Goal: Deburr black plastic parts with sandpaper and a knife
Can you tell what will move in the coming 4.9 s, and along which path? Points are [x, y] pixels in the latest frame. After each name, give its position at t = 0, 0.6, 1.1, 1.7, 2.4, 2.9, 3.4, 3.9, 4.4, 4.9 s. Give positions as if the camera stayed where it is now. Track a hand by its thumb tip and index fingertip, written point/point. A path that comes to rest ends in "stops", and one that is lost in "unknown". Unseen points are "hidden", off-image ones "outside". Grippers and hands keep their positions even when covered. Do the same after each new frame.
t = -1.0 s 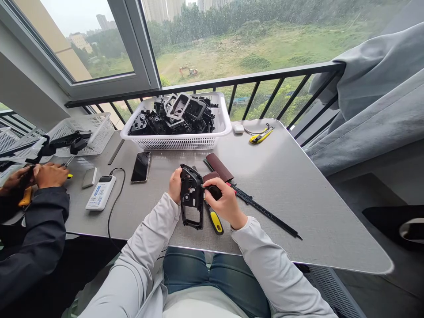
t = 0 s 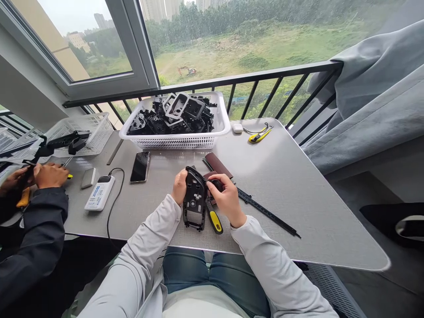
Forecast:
black plastic frame panel: [195, 198] [192, 193] [190, 192] [192, 197] [192, 194] [192, 194] [192, 194] [193, 194] [193, 193] [190, 190]
small black plastic piece: [217, 185] [212, 188] [210, 191] [215, 188] [209, 190] [216, 186] [211, 188] stops
left hand: [188, 169]/[188, 178] [175, 168]/[180, 173] [175, 167]/[179, 173] [181, 169]/[184, 174] [179, 169]/[181, 176] unknown
right hand: [208, 182]/[208, 180] [202, 187]/[202, 186] [202, 190]/[201, 190] [205, 186]/[206, 186] [203, 187]/[200, 187] [208, 182]/[207, 181] [205, 185]/[203, 184] [204, 187]/[201, 186] stops

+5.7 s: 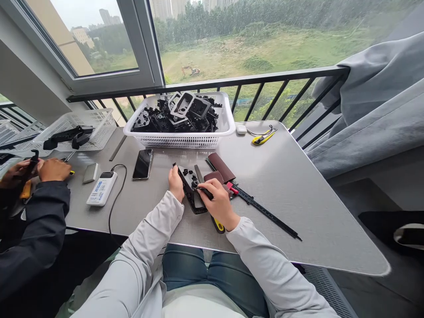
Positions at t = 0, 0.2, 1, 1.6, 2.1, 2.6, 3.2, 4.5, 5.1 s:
small black plastic piece: [206, 193] [197, 207] [207, 200] [208, 198] [217, 187] [251, 175] [252, 181] stops
left hand: [176, 163]/[178, 170] [175, 162]/[176, 171] [168, 165]/[173, 169] [166, 164]/[171, 167] [172, 163]/[176, 167] [180, 163]/[182, 169] stops
right hand: [199, 190]/[195, 188] [190, 205]/[187, 206] [199, 202]/[198, 202] [203, 197]/[201, 198] [206, 185]/[206, 184] [251, 171]/[254, 162] [224, 180]/[221, 175] [238, 191]/[233, 182] [257, 206]/[253, 199]

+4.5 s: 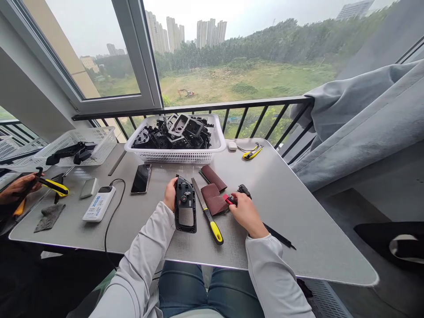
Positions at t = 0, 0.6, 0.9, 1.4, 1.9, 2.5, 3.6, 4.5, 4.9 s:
black plastic frame panel: [185, 204] [185, 203] [185, 204] [185, 205] [186, 212] [187, 216] [191, 188] [198, 187] [188, 178]
black caliper: [258, 221] [254, 218] [253, 208] [276, 206] [217, 194] [214, 197] [221, 191] [219, 192] [220, 189]
left hand: [179, 178]/[180, 183] [179, 178]/[179, 184] [180, 177]/[180, 183] [180, 177]/[181, 183] [188, 183]/[192, 184] [194, 186]/[197, 188] [169, 174]/[173, 175] [185, 180]/[197, 179] [186, 182]/[186, 173]
right hand: [233, 204]/[228, 195] [251, 218]/[247, 212] [246, 204]/[243, 197] [255, 196]/[259, 195] [206, 191]/[204, 182] [207, 197]/[204, 188] [216, 192]/[215, 182] [210, 192]/[207, 184] [212, 190]/[213, 181]

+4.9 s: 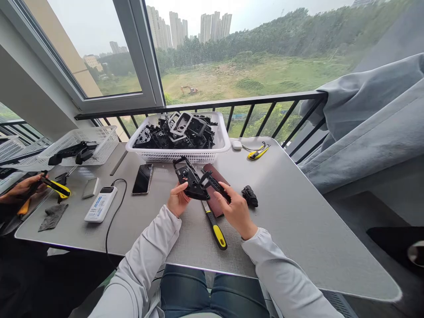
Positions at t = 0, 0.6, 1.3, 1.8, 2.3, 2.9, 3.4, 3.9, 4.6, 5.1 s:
black plastic frame panel: [190, 179] [191, 178] [190, 177] [190, 179] [184, 181] [185, 189] [185, 192] [180, 191] [203, 206] [206, 205]
black caliper: [224, 193] [226, 194] [226, 193] [229, 193] [225, 195] [223, 195] [223, 196] [225, 195] [232, 197] [228, 190]
left hand: [188, 183]/[188, 174] [194, 185]/[191, 176] [196, 186]/[193, 176] [198, 192]/[195, 183] [202, 192]/[196, 186] [204, 193]/[202, 191] [205, 193]/[204, 192] [201, 191]/[200, 191] [214, 200]/[212, 195] [203, 193]/[206, 188]
right hand: [216, 192]/[216, 182] [218, 190]/[219, 181] [218, 190]/[218, 180] [220, 188]/[220, 181] [216, 191]/[215, 185] [215, 192]/[214, 186] [214, 192]/[213, 184] [220, 188]/[216, 182] [233, 186]/[223, 183] [220, 189]/[219, 180]

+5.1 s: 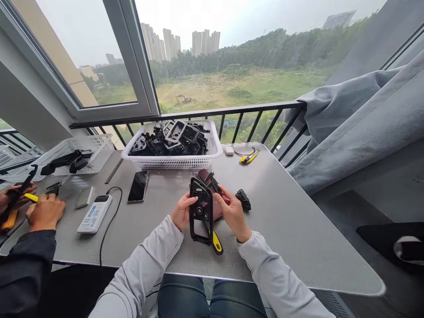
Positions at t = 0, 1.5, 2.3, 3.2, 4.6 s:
black plastic frame panel: [201, 210] [193, 200] [191, 206] [196, 214] [305, 244]
black caliper: [221, 194] [225, 192] [217, 206] stops
small red piece: hidden hidden [223, 200] [213, 206] [228, 201]
left hand: [198, 198]/[200, 193] [186, 188]/[187, 187] [187, 189]/[187, 189] [205, 206]/[200, 197] [328, 255]/[329, 229]
right hand: [213, 193]/[213, 185] [218, 193]/[220, 184] [226, 202]/[223, 200] [204, 201]/[208, 206] [324, 228]/[304, 212]

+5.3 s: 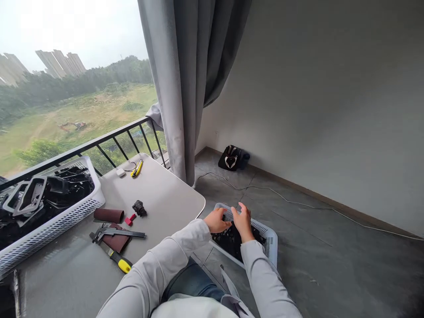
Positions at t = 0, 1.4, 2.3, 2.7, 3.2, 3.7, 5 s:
black caliper: [118, 233] [118, 233] [118, 233] [116, 239] [114, 231] [108, 248] [95, 262]
left hand: [230, 225]/[230, 211] [43, 230]/[36, 223] [53, 267]/[78, 249] [48, 271]/[77, 251] [56, 266]/[82, 248] [59, 261]/[86, 243] [62, 260]/[90, 242]
right hand: [231, 204]/[234, 201] [53, 199]/[55, 192] [119, 258]/[119, 252] [123, 248]/[123, 242] [121, 234]/[126, 231] [119, 243]/[118, 246] [103, 259]/[110, 255]

